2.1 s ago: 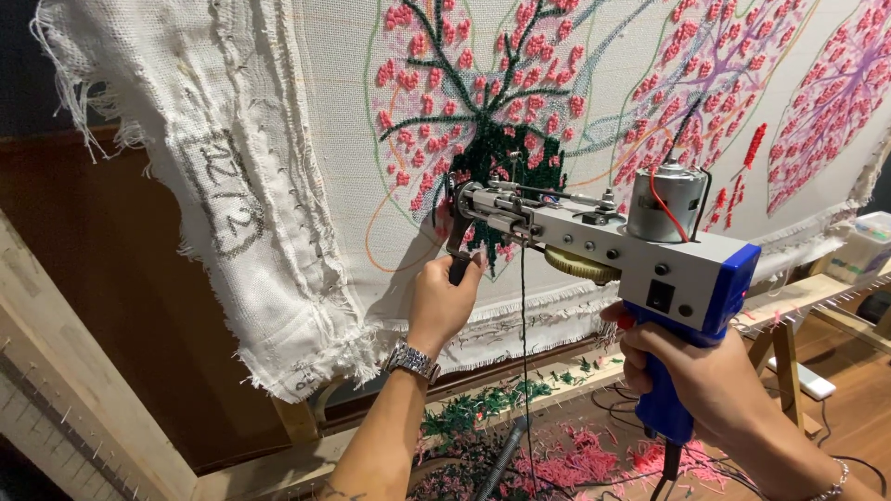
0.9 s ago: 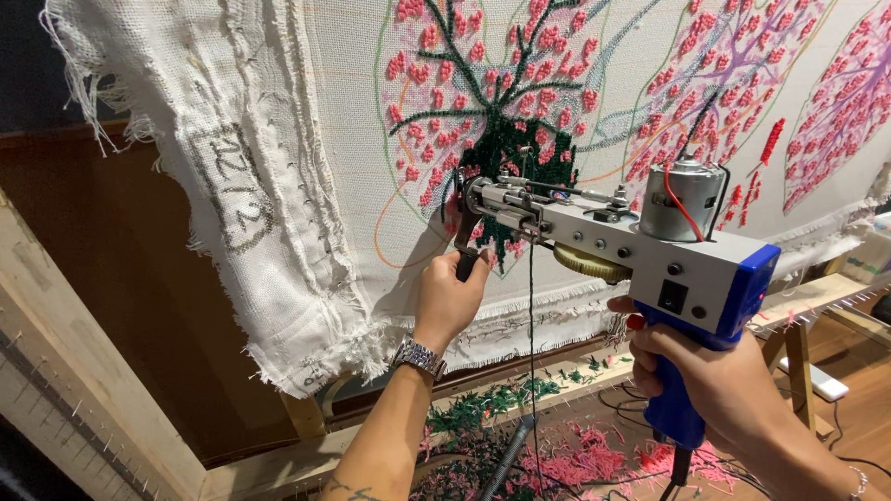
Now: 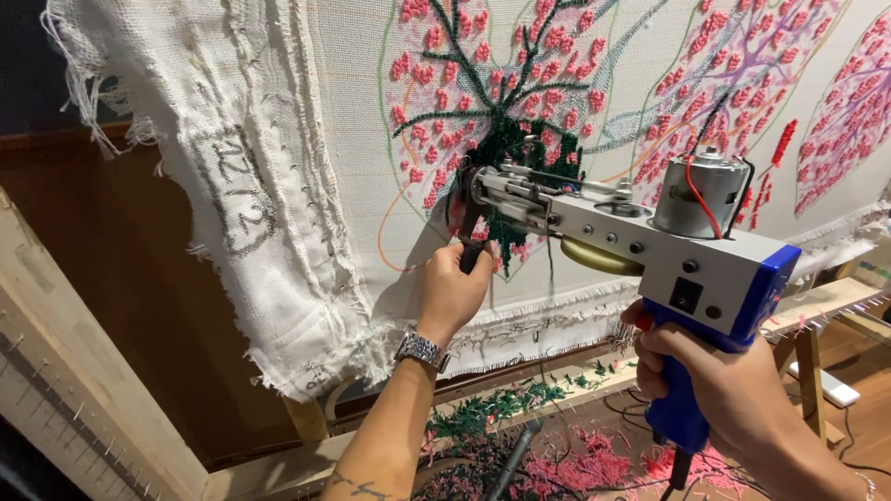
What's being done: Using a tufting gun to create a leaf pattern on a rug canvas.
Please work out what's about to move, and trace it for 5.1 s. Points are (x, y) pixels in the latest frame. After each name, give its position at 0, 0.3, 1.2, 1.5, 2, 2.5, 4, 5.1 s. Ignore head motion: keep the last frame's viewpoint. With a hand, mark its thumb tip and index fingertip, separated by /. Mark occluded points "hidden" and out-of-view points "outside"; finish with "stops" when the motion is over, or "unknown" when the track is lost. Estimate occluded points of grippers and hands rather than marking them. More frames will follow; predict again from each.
blue and silver tufting gun: (657, 253) (657, 248) (788, 275) (750, 292) (710, 282) (640, 277) (640, 286) (647, 276)
left hand: (492, 246)/(486, 267) (492, 240)/(483, 264) (590, 277)/(602, 286) (584, 307)/(590, 315) (568, 300)/(571, 312) (538, 266)/(537, 267) (527, 275)/(531, 269) (528, 259)/(531, 258)
right hand: (651, 335)/(637, 324) (648, 329)/(634, 314) (778, 375)/(750, 338) (753, 389)/(731, 346) (710, 369)/(696, 336) (644, 357)/(636, 335) (635, 365)/(619, 354) (642, 354)/(628, 344)

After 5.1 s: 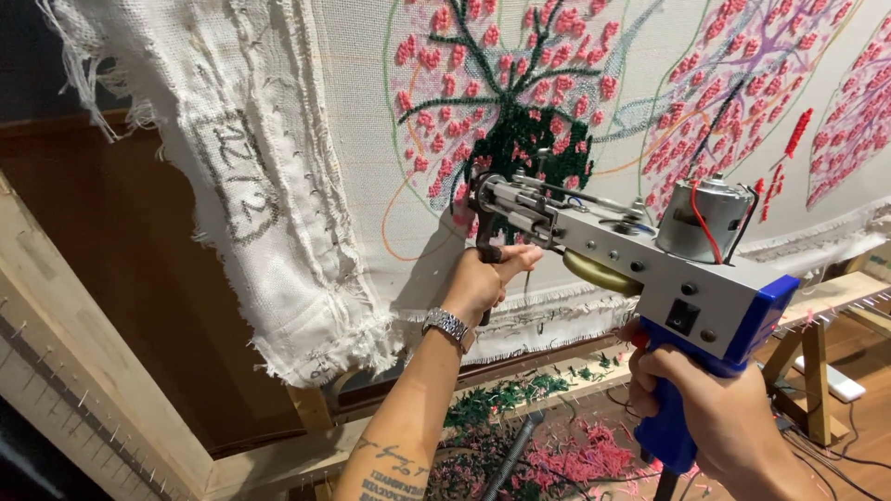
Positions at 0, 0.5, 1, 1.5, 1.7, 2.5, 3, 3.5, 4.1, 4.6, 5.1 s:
blue and silver tufting gun: (659, 274) (668, 268) (668, 253) (688, 252) (732, 260) (778, 296) (742, 289) (651, 275) (658, 276) (659, 266) (662, 259)
left hand: (534, 255)/(536, 253) (537, 246)/(538, 245) (533, 237)/(538, 233) (543, 231)/(543, 227) (566, 247)/(572, 235) (603, 299)/(607, 297) (590, 297)/(594, 294) (563, 259)/(558, 264) (551, 257)/(548, 253) (550, 247)/(548, 244) (546, 237)/(545, 234)
right hand: (652, 357)/(636, 345) (656, 349)/(643, 336) (653, 338)/(637, 322) (673, 339)/(651, 316) (719, 355)/(689, 318) (778, 399)/(743, 356) (747, 387)/(721, 347) (664, 358)/(651, 324) (656, 355)/(641, 338) (652, 347)/(641, 325) (654, 346)/(643, 323)

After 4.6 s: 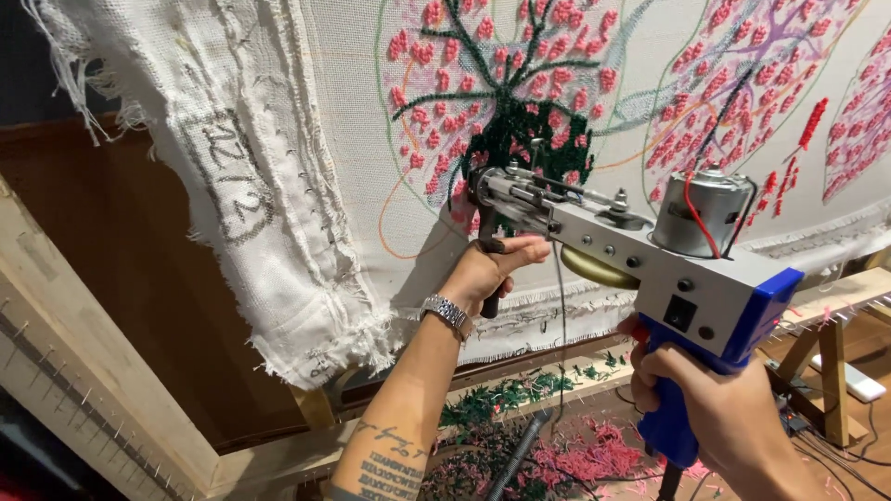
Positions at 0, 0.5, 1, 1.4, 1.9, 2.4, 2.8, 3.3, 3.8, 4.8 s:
blue and silver tufting gun: (654, 269) (658, 262) (730, 277) (803, 293) (803, 295) (783, 303) (713, 295) (652, 292) (655, 291) (665, 289)
left hand: (544, 249)/(543, 245) (540, 239)/(540, 235) (576, 254)/(582, 242) (607, 266)/(621, 272) (615, 279)/(622, 280) (606, 284)/(614, 287) (576, 266)/(577, 273) (544, 253)/(535, 261) (548, 254)/(529, 252) (535, 262)/(535, 242)
right hand: (644, 354)/(635, 331) (647, 352)/(637, 328) (722, 380)/(703, 329) (802, 402)/(765, 342) outside/(834, 336) unknown

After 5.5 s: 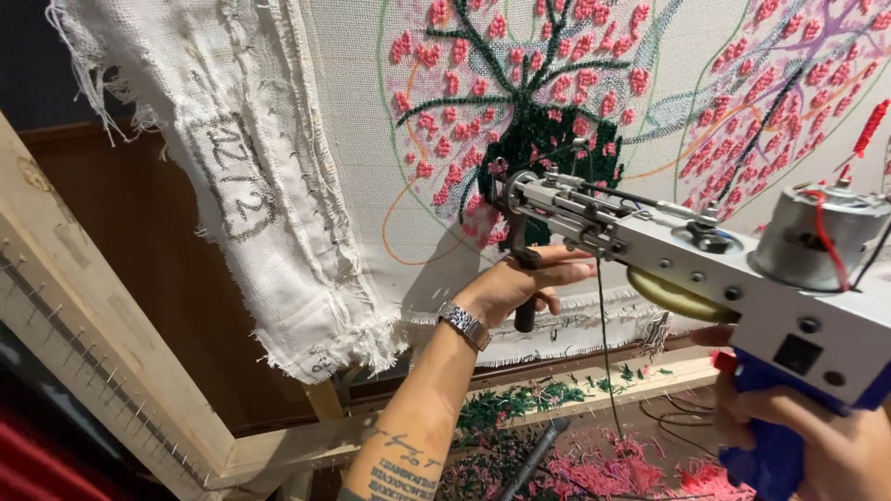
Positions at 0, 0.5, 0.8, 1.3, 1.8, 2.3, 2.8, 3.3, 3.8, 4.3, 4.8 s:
blue and silver tufting gun: (753, 299) (812, 306) (831, 303) (772, 300) (716, 304) (647, 311) (642, 306) (646, 303) (684, 295) (811, 284) (857, 275)
left hand: (581, 268)/(593, 264) (614, 295)/(620, 298) (621, 302)/(614, 307) (599, 293)/(610, 297) (582, 285)/(592, 287) (543, 268)/(535, 273) (538, 267)/(535, 269) (546, 250)/(547, 257) (558, 250)/(565, 250) (605, 270)/(618, 274) (538, 231)/(517, 225)

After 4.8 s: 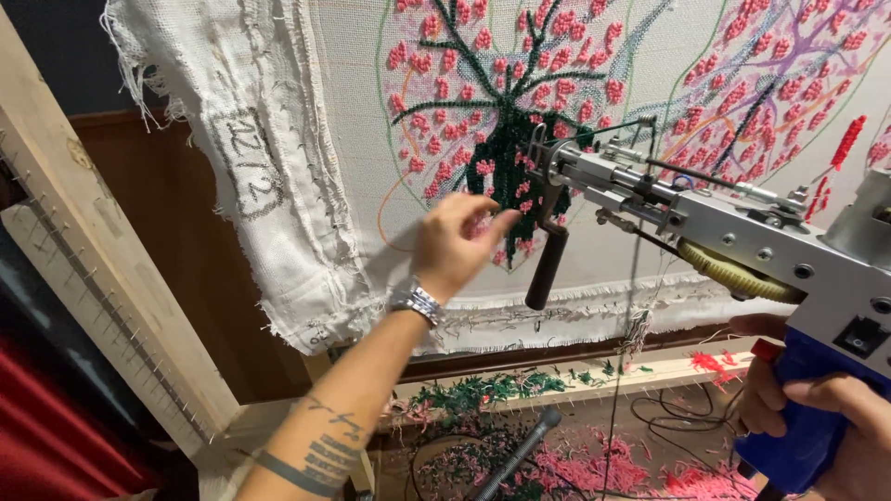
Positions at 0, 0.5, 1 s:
blue and silver tufting gun: (807, 271) (840, 271) (857, 271)
left hand: (516, 221)/(500, 216) (480, 199)/(478, 195) (486, 205)/(479, 197)
right hand: (806, 394)/(745, 337) (844, 405)/(777, 346) (858, 409)/(790, 352)

